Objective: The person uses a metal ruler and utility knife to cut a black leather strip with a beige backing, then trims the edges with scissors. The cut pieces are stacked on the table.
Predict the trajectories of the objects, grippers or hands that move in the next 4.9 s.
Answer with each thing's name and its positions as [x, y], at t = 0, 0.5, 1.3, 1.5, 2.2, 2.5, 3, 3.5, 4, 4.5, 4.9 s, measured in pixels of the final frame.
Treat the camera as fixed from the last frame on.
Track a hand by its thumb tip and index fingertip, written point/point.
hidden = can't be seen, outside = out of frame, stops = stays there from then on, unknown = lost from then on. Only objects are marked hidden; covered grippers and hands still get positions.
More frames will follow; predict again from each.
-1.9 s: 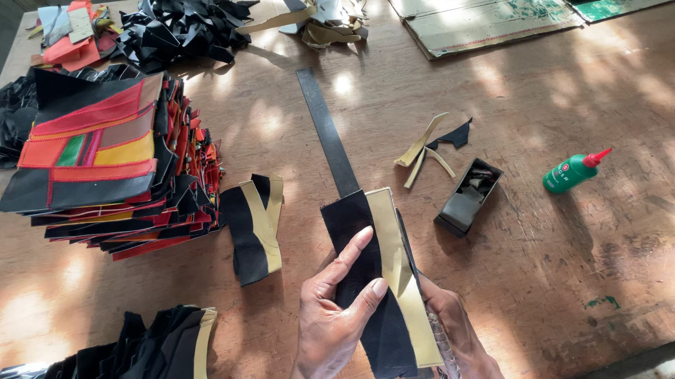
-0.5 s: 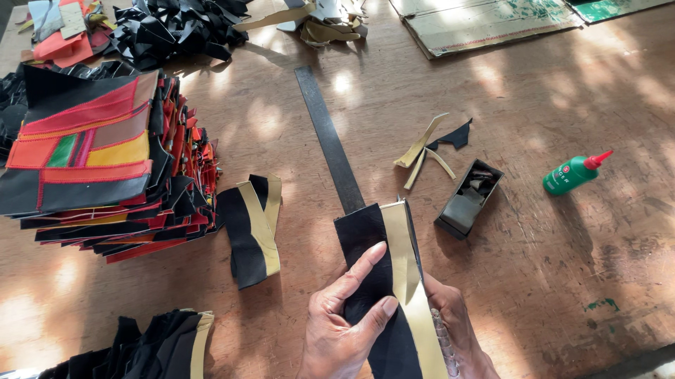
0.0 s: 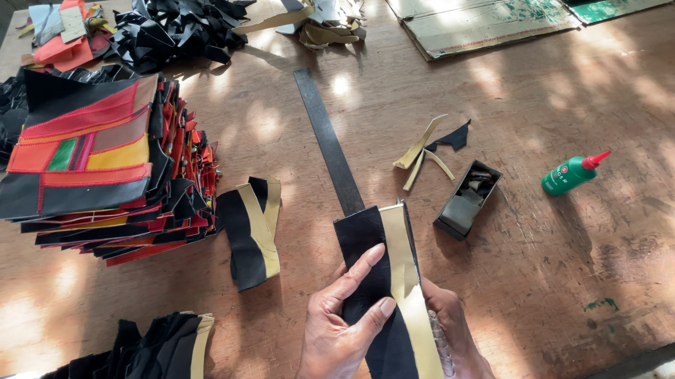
black leather strip with beige edge: [388, 290] [390, 293] [387, 294] [373, 295] [355, 282] [277, 241] [255, 237] [255, 237] [262, 221] [281, 222] [310, 232]
small stack of black and beige leather strips: [250, 232] [250, 232] [250, 232] [250, 232] [250, 232] [250, 232] [250, 232] [250, 232] [282, 193] [302, 196] [304, 235]
large scissors with wrapped handles: [427, 298] [426, 291] [427, 290] [449, 277] [424, 312] [439, 313] [470, 284] [513, 279] stops
silver and black utility knife: hidden hidden hidden [422, 283] [422, 283] [422, 283] [422, 283] [422, 283] [422, 283] [422, 265] [444, 271]
thin beige leather trimming: hidden hidden hidden hidden [378, 240] [378, 240] [379, 226] [417, 195] stops
left hand: [398, 305]/[381, 251] [401, 310]/[388, 256] [393, 308]/[381, 257] [374, 302]/[364, 254] [364, 286]/[348, 244] [292, 245]/[283, 218] [366, 229]/[362, 217] [415, 205]/[407, 174] [293, 239]/[229, 208] [283, 249]/[245, 223] [287, 263]/[276, 251]
right hand: [402, 302]/[397, 291] [399, 298]/[395, 289] [404, 301]/[401, 292] [429, 283]/[432, 288] [411, 339]/[410, 331] [427, 314]/[434, 321] [465, 288]/[469, 280] [521, 306]/[537, 282] [483, 300]/[497, 273] [417, 275]/[423, 252] [329, 234]/[325, 204]

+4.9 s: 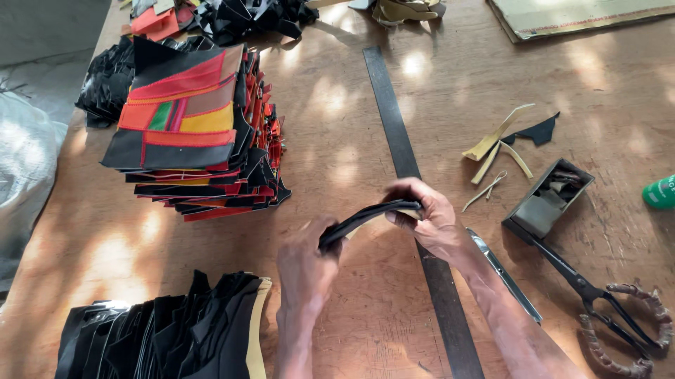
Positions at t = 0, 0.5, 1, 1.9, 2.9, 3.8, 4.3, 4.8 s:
black leather strip with beige edge: [369, 214] [363, 225] [318, 180] [317, 189] stops
small stack of black and beige leather strips: [369, 216] [363, 229] hidden hidden hidden hidden hidden hidden
black leather strip with beige edge: hidden hidden hidden [245, 293] [412, 266] [402, 233] [404, 224] [408, 222]
long dark metal ruler: [416, 195] [416, 195] [416, 195] [416, 195] [416, 195] [420, 212] [433, 201] [432, 203]
dark metal box with sharpening stone: [550, 200] [550, 200] [550, 200] [550, 200] [561, 192] [590, 194] stops
left hand: [344, 241]/[334, 228] [343, 254]/[332, 241] [314, 203]/[296, 203] [246, 300]/[241, 284] [394, 243]/[380, 211] [422, 296]/[398, 228] [420, 284]/[399, 220] [424, 282]/[406, 218]
right hand: [388, 219]/[387, 188] [398, 221]/[388, 207] [409, 229]/[407, 219] [266, 312]/[253, 294] [516, 225]/[517, 203] [434, 347]/[449, 295] [481, 306]/[512, 302] [471, 310]/[502, 292]

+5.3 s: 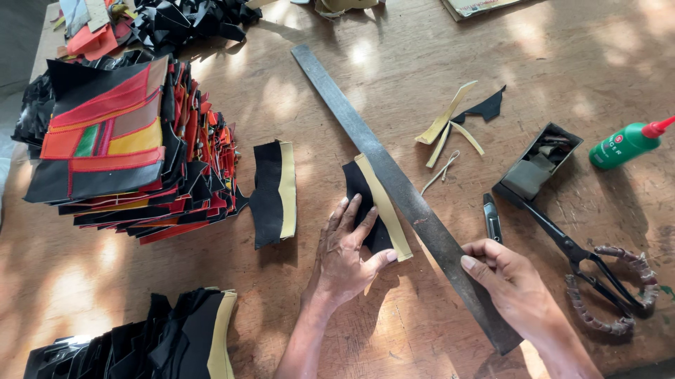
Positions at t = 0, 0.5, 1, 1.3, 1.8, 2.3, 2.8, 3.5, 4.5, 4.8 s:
black leather strip with beige edge: [377, 210] [376, 213] [366, 220] [365, 219] [365, 220] [361, 215] [346, 206] [274, 185] [273, 192] [273, 192]
notched black leather piece with beige edge: hidden hidden hidden hidden hidden hidden hidden hidden [218, 321] [245, 333]
long dark metal ruler: [399, 189] [395, 183] [373, 189] [372, 187] [372, 185] [374, 184] [377, 171] [378, 170] [375, 189] [375, 189]
left hand: [396, 255]/[373, 210] [375, 239]/[361, 201] [370, 231]/[365, 194] [370, 231]/[364, 193] [370, 231]/[363, 194] [367, 213]/[345, 200] [329, 190]/[331, 176] [275, 202]/[262, 183] [224, 324]/[213, 308] [219, 323]/[207, 317]
right hand: [465, 260]/[456, 256] [434, 264]/[445, 256] [401, 321]/[420, 267] [401, 325]/[416, 274] [402, 324]/[420, 276] [401, 323]/[391, 287] [412, 304]/[400, 264] [414, 293]/[404, 267] [245, 333]/[238, 320] [341, 323]/[343, 285]

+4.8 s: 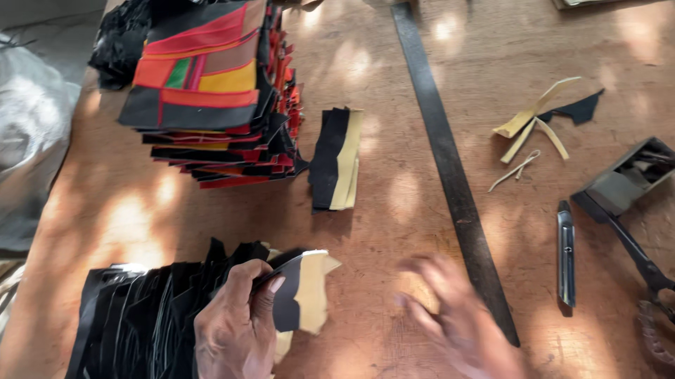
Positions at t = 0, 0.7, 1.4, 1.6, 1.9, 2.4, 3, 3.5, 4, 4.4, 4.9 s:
notched black leather piece with beige edge: [301, 292] [437, 250] [438, 199] [437, 202] [437, 201] [433, 203] [429, 200] [430, 203] [425, 206] stops
long dark metal ruler: [451, 174] [454, 158] [438, 169] [435, 167] [441, 166] [445, 169] [445, 171] [443, 166] [446, 172] stops
left hand: [278, 276]/[267, 269] [423, 308]/[443, 249] [436, 246]/[414, 191] [428, 216]/[418, 178] [429, 217]/[421, 173] [431, 218]/[429, 162] [429, 230]/[423, 148] [424, 234]/[425, 148] [422, 236]/[428, 155] stops
right hand: [394, 301]/[401, 265] [495, 307]/[519, 302] [458, 308]/[489, 274] [453, 313]/[480, 304] [450, 314]/[471, 303] [451, 320]/[481, 288] [455, 313]/[482, 267] [451, 308]/[479, 265] [453, 315]/[480, 275] stops

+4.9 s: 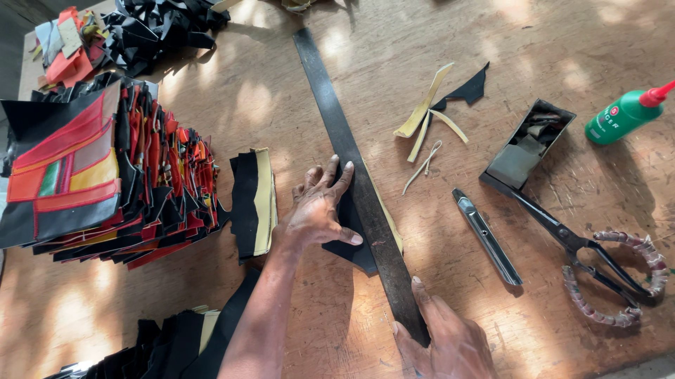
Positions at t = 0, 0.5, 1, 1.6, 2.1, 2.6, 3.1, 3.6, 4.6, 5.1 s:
right hand: [398, 325]/[420, 276] [400, 341]/[422, 287] [402, 347]/[419, 286] [401, 347]/[418, 288] [400, 343]/[418, 287] [399, 337]/[418, 288] [397, 346]/[413, 288] [400, 344]/[415, 287] [401, 343]/[418, 286] [409, 338]/[421, 291]

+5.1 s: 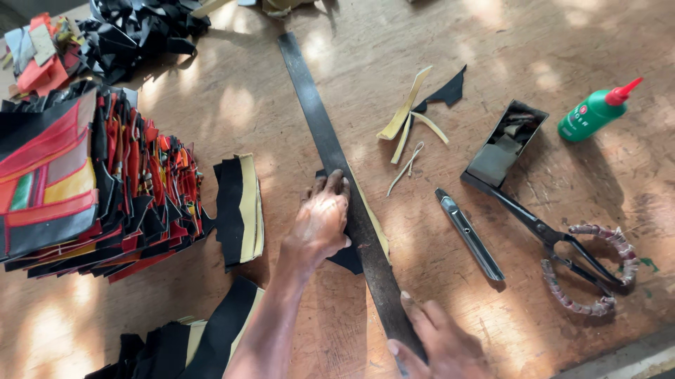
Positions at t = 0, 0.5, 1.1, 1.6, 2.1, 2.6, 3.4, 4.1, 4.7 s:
notched black leather piece with beige edge: [351, 230] [333, 229] stops
large scissors with wrapped handles: [552, 237] [591, 230] [588, 210] stops
silver and black utility knife: [469, 235] [469, 235] [498, 221] [596, 219] [484, 233] [476, 236] [484, 215] [472, 234] [486, 218]
dark metal box with sharpening stone: [505, 146] [505, 146] [501, 142] [493, 136] [463, 190] [456, 206] stops
left hand: [344, 245]/[343, 179] [403, 227]/[393, 180] [494, 176]/[516, 147] [503, 181]/[485, 135] [473, 248]/[441, 205] [458, 250]/[430, 222] [453, 258]/[424, 221] [462, 264]/[423, 218] [463, 255]/[426, 218]
right hand: [399, 338]/[408, 290] [545, 243]/[542, 220] [516, 230]/[508, 213] [593, 234]/[592, 211] [519, 265]/[508, 241] [515, 244]/[459, 228] [526, 240]/[451, 227] [519, 241]/[458, 227] [522, 237]/[462, 225]

